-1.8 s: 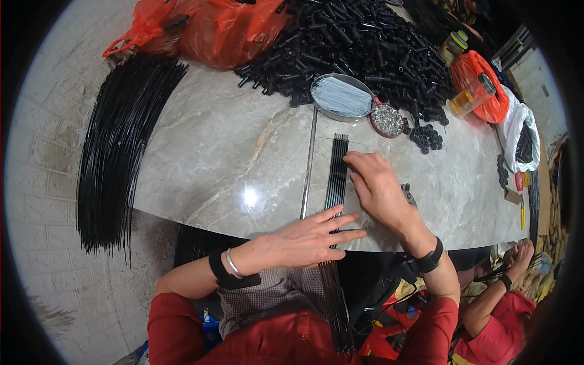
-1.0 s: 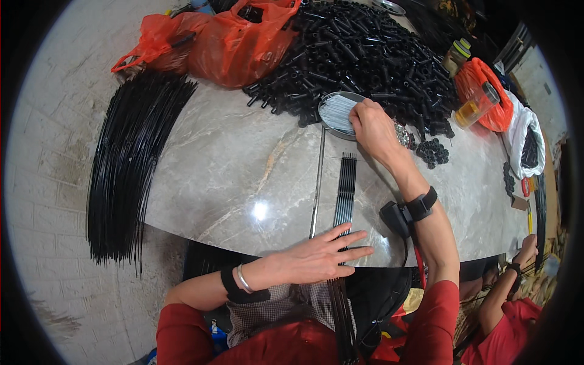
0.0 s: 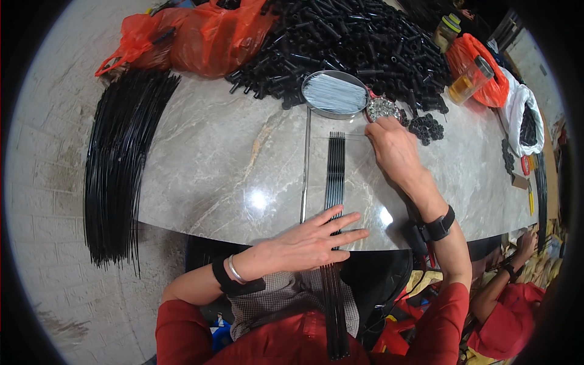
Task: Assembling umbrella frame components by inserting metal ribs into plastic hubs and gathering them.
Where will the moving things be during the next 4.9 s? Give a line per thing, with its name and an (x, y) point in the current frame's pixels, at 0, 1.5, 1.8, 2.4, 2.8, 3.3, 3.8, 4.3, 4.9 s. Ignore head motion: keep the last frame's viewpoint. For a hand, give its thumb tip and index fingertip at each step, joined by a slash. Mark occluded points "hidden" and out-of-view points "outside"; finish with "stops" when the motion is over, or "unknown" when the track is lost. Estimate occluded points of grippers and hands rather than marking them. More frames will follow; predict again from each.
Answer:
thin silver wire: (352, 136) (340, 138) (341, 137) (339, 137) (335, 137) (337, 137) (340, 137) (338, 136) (338, 141)
right hand: (378, 137)/(375, 135) (369, 139)/(362, 131) (387, 147)/(375, 135) (381, 165)/(367, 138) (379, 160)/(363, 134) (380, 158)/(367, 133) (384, 153)/(375, 129) (378, 154)/(367, 130) (378, 167)/(370, 137)

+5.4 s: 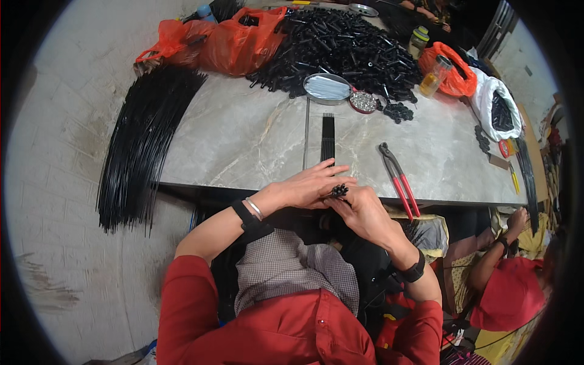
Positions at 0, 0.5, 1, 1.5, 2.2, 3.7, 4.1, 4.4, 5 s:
bundle of black umbrella ribs: (330, 169) (331, 165) (330, 166) (329, 166) (330, 165) (326, 184) (325, 182) (327, 183) (329, 172)
thin silver wire: (328, 116) (328, 116) (328, 116) (328, 116) (328, 116) (315, 102) (314, 100) (321, 107) (324, 119)
thin silver wire: hidden hidden hidden hidden hidden hidden hidden (332, 87) (382, 203)
left hand: (333, 208)/(356, 189) (331, 204)/(353, 187) (332, 205)/(351, 189) (336, 207)/(346, 190) (338, 207)/(350, 190) (334, 225)/(362, 211) (337, 223)/(363, 208) (342, 222)/(363, 210) (349, 199)/(361, 195)
right hand: (328, 206)/(324, 193) (337, 195)/(331, 190) (332, 198)/(325, 183) (334, 196)/(326, 182) (335, 196)/(328, 186) (329, 93)/(328, 89) (328, 94)/(330, 92) (339, 89)/(338, 86) (400, 209)/(397, 200)

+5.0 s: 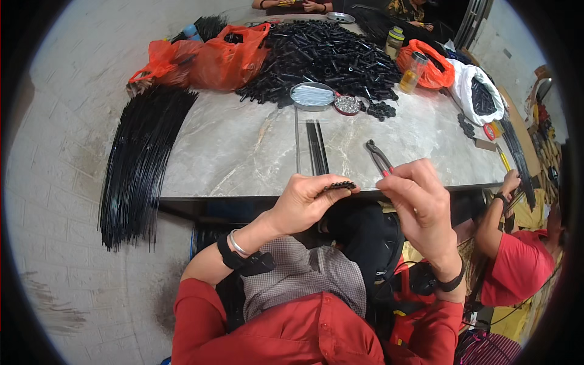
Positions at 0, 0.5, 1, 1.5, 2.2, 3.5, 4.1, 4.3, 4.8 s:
thin silver wire: (374, 189) (372, 184) (370, 184) (368, 186) (365, 186) (356, 186) (349, 187) (343, 190) (336, 193)
right hand: (391, 193)/(387, 183) (389, 195)/(381, 181) (387, 194)/(380, 181) (384, 193)/(378, 183) (382, 189)/(376, 185) (380, 188)/(369, 183) (374, 190)/(365, 181) (368, 195)/(359, 185) (359, 196)/(351, 184)

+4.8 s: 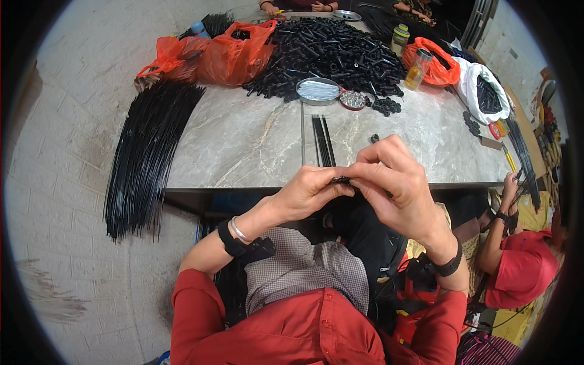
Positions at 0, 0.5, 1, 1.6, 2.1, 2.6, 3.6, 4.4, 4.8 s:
bundle of black umbrella ribs: (327, 162) (326, 158) (325, 160) (341, 213) (366, 240) (363, 246) (372, 263) (255, 237) (280, 196)
thin silver wire: (318, 118) (318, 115) (319, 118) (318, 135) (326, 157) (322, 177) (313, 217) (222, 229) hidden
thin silver wire: (338, 181) (325, 181) (331, 182) (374, 285) (398, 318) (388, 335) hidden hidden hidden
left hand: (348, 192)/(355, 178) (345, 195)/(357, 179) (344, 207)/(355, 188) (345, 224)/(348, 213) (362, 234)/(367, 224) (299, 194)/(319, 199) (307, 202)/(330, 204) (231, 214)/(258, 226) (276, 148)/(282, 166)
right hand: (361, 184)/(352, 171) (344, 185)/(337, 174) (349, 191)/(338, 177) (362, 214)/(369, 168) (342, 223)/(333, 180) (332, 213)/(333, 188) (354, 277)/(355, 262) (293, 252)/(296, 226) (290, 205)/(283, 191)

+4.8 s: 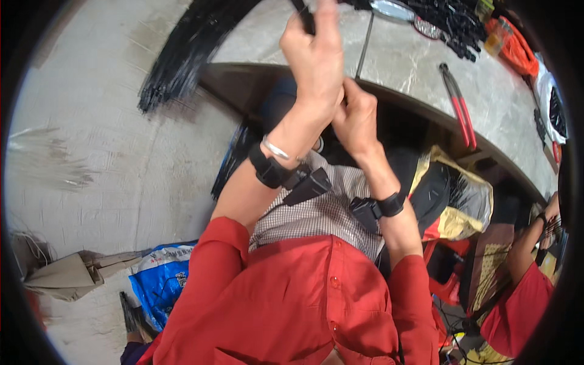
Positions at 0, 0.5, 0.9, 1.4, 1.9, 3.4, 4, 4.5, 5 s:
bundle of black umbrella ribs: (327, 68) (359, 101) (366, 118) (361, 105) (363, 110) (369, 115) (371, 116) (363, 156) (364, 157)
thin silver wire: hidden hidden hidden (353, 82) (364, 87) (379, 93) (376, 86) (384, 98) (386, 98)
thin silver wire: hidden hidden hidden (383, 91) (373, 93) (380, 100) (375, 90) (384, 103) (388, 104)
left hand: (330, 2)/(334, 26) (376, 81)/(373, 87) (380, 103)/(381, 100) (379, 93)/(384, 106) (382, 99)/(393, 108) (389, 104)/(392, 118) (374, 82)/(390, 111) (388, 107)/(393, 124) (389, 109)/(393, 121)
right hand: (335, 93)/(332, 75) (344, 129)/(342, 129) (348, 148)/(345, 149) (410, 109)/(415, 92) (401, 92)/(399, 92) (410, 101)/(405, 103) (398, 61)/(400, 43) (387, 146)/(386, 143) (363, 149)/(358, 151)

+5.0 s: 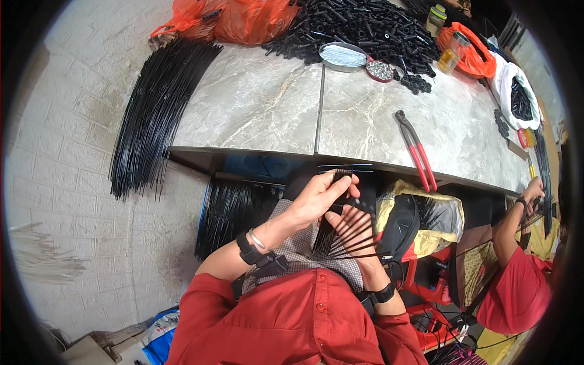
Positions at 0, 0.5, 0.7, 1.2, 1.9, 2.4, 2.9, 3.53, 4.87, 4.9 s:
left hand: (349, 178)/(353, 184) (336, 187)/(330, 188) (335, 187)/(330, 187) (333, 185)/(329, 187) (341, 187)/(339, 184) (337, 188)/(336, 185) (318, 171)/(312, 169) (305, 72)/(303, 64) (316, 154)/(328, 157) (315, 154)/(328, 157)
right hand: (330, 214)/(326, 215) (329, 209)/(333, 221) (329, 213)/(338, 224) (331, 212)/(342, 224) (330, 215)/(338, 226) (328, 215)/(326, 214) (327, 218)/(325, 219) (330, 213)/(328, 216) (322, 213)/(321, 216) (322, 213)/(321, 216)

